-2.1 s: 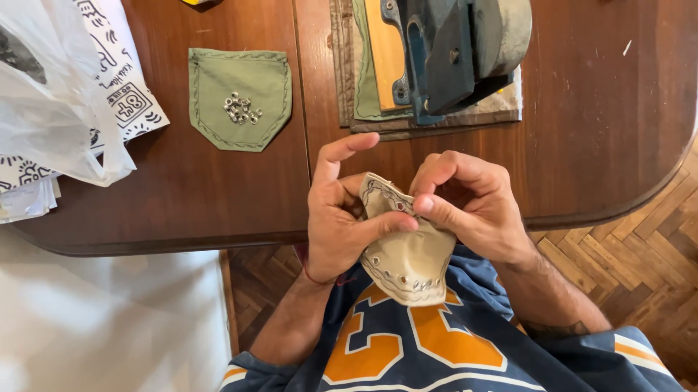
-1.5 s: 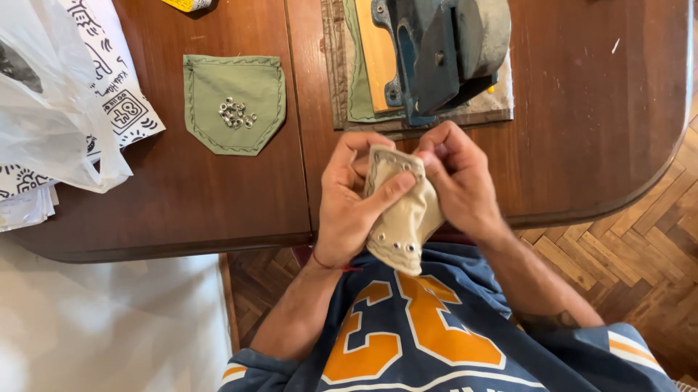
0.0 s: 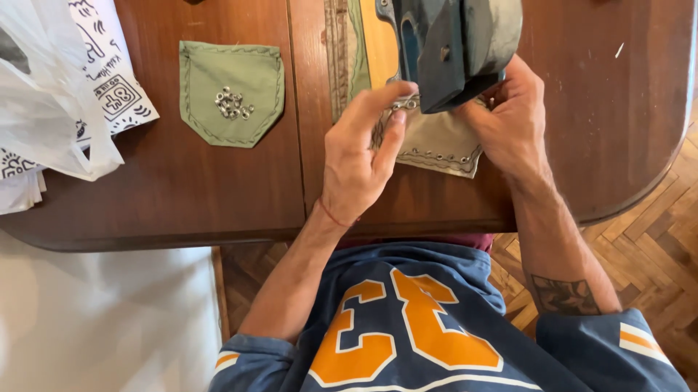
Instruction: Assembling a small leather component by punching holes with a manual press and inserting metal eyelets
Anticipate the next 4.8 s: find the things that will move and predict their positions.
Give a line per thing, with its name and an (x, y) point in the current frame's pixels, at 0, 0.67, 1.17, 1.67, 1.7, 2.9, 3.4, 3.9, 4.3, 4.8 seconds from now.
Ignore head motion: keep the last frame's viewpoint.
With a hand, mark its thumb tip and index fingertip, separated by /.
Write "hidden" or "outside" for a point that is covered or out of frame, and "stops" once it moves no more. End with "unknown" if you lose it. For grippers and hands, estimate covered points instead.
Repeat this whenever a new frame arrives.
beige stitched rectangular patch: (434, 136) (438, 133) (439, 127) (433, 131) (432, 131) (408, 130) (408, 130) (408, 130) (415, 139) (381, 191)
metal press lever: (492, 30) (492, 30) (510, 60) (534, 102) (536, 105) hidden hidden outside (480, 17) (480, 17)
left hand: (400, 112)/(408, 91) (430, 111)/(419, 94) (420, 107)/(415, 95) (420, 114)/(408, 99) (421, 114)/(408, 98) outside outside outside (392, 122)/(391, 116) (338, 172)/(331, 206)

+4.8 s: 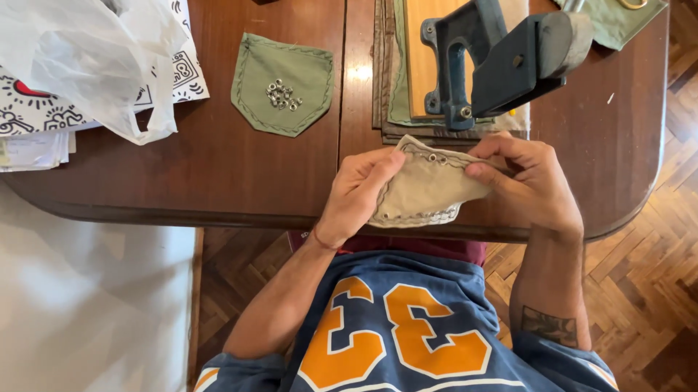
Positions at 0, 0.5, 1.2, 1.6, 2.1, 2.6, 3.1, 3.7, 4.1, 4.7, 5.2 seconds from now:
beige stitched rectangular patch: (425, 185) (401, 190) (357, 155) (354, 151) (350, 165) (349, 161) (345, 156) (349, 154) (348, 151) (354, 154) (387, 175)
left hand: (400, 156)/(387, 189) (373, 170)/(373, 175) (316, 194)/(323, 189) (341, 213)/(341, 194) (350, 209)/(348, 198) (342, 221)/(330, 188) (346, 197)/(336, 195) (349, 190)/(343, 192) (351, 192)/(345, 192) (360, 180)/(360, 178) (393, 180)/(389, 177)
right hand: (467, 168)/(470, 167) (433, 180)/(436, 175) (385, 196)/(384, 190) (358, 212)/(354, 192) (311, 116)/(313, 111) (291, 78)/(302, 78) (354, 178)/(354, 173) (356, 199)/(356, 189) (355, 195)/(355, 188) (370, 184)/(369, 183) (399, 183)/(395, 182)

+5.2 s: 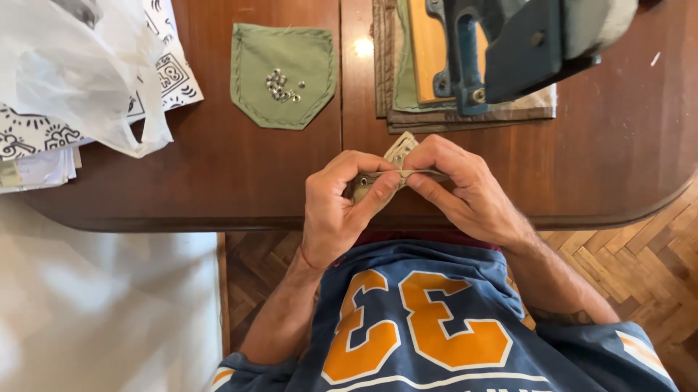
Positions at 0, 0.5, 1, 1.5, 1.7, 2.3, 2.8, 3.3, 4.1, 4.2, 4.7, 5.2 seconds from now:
beige stitched rectangular patch: (395, 169) (417, 194) (425, 206) (437, 178) (434, 180) (424, 181) (422, 182) (450, 194) (436, 193) (437, 193) (434, 195) (469, 157)
left hand: (400, 176)/(396, 172) (418, 169)/(424, 181) (443, 191)/(437, 180) (439, 190)/(440, 182) (437, 189)/(437, 181) (442, 195)/(438, 184) (435, 184)/(433, 178) (446, 181)/(447, 175) (434, 162)/(434, 159) (443, 164)/(435, 160) (433, 148)/(440, 157) (481, 119)/(474, 122)
right hand: (408, 177)/(404, 176) (429, 176)/(431, 179) (439, 177)/(442, 176) (448, 184)/(450, 183) (446, 187)/(449, 178) (453, 177)/(449, 184) (447, 172)/(443, 181) (450, 165)/(450, 173) (447, 157)/(440, 166) (449, 156)/(442, 165) (452, 161)/(448, 164) (482, 116)/(487, 123)

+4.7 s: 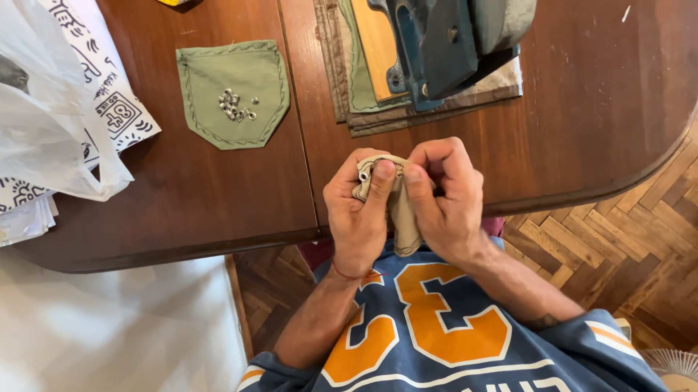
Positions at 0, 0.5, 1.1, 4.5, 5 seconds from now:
beige stitched rectangular patch: (399, 201) (432, 157) (443, 132) (418, 119) (428, 161)
metal press lever: (505, 24) (505, 24) (505, 24) outside outside
left hand: (387, 156)/(399, 163) (431, 121)/(428, 122) (424, 91)/(415, 108) outside (387, 142)/(374, 149)
right hand: (414, 164)/(412, 166) (441, 110)/(448, 116) (431, 80)/(446, 77) outside (469, 133)/(479, 114)

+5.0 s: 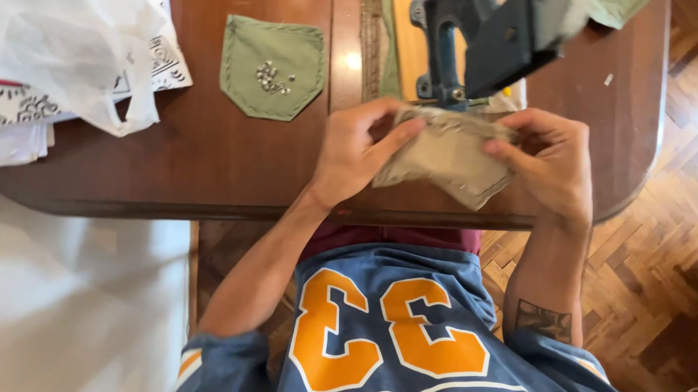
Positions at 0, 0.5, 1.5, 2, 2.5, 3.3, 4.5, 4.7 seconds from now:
beige stitched rectangular patch: (447, 156) (340, 181) (347, 177) (345, 173) (344, 168) (358, 165) (344, 138) (340, 144)
left hand: (419, 127)/(402, 136) (308, 151)/(295, 148) (339, 149)/(335, 128) (341, 146)/(338, 134) (337, 143)/(334, 135) (316, 139)/(321, 106) (300, 173)/(311, 180) (299, 187)/(310, 186)
right hand: (478, 145)/(489, 130) (329, 129)/(331, 114) (340, 133)/(337, 122) (343, 139)/(339, 137) (342, 153)/(341, 141) (360, 154)/(360, 137) (374, 182)/(369, 193) (379, 189)/(372, 194)

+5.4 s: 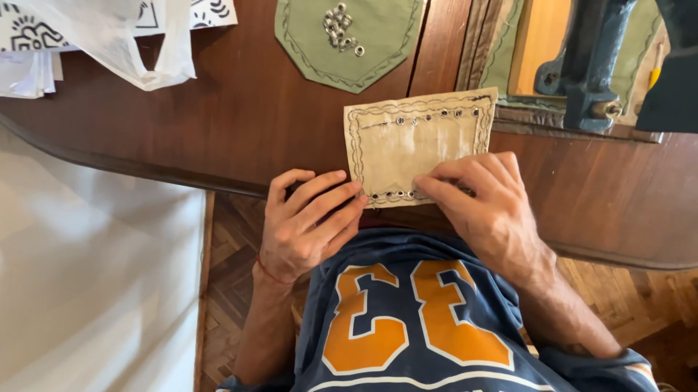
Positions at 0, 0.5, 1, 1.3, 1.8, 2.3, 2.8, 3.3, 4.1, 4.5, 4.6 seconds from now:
beige stitched rectangular patch: (417, 149) (418, 150) (422, 149) (434, 204) (403, 184) (399, 184) (407, 195) (436, 195) (487, 260) (504, 279) (502, 282)
small silver eyelet: hidden hidden hidden (491, 234) (424, 178) (408, 171) (419, 178) hidden hidden hidden hidden
left hand: (363, 204)/(368, 203) (381, 215)/(372, 205) (416, 201)/(418, 192) (430, 203)/(443, 183) (386, 169)/(403, 144) (391, 180)/(407, 154) (418, 205)/(425, 168) (438, 219)/(441, 190) (502, 331)/(505, 336) (504, 337)/(523, 322) (507, 336)/(521, 317)
right hand: (434, 184)/(424, 184) (467, 191)/(465, 190) (456, 211)/(462, 207) (469, 234)/(504, 235) (420, 180)/(433, 179) (401, 178)/(429, 175) (410, 176)/(443, 161) (425, 212)/(451, 197) (529, 328)/(549, 326) (536, 331)/(551, 336) (530, 329)/(548, 335)

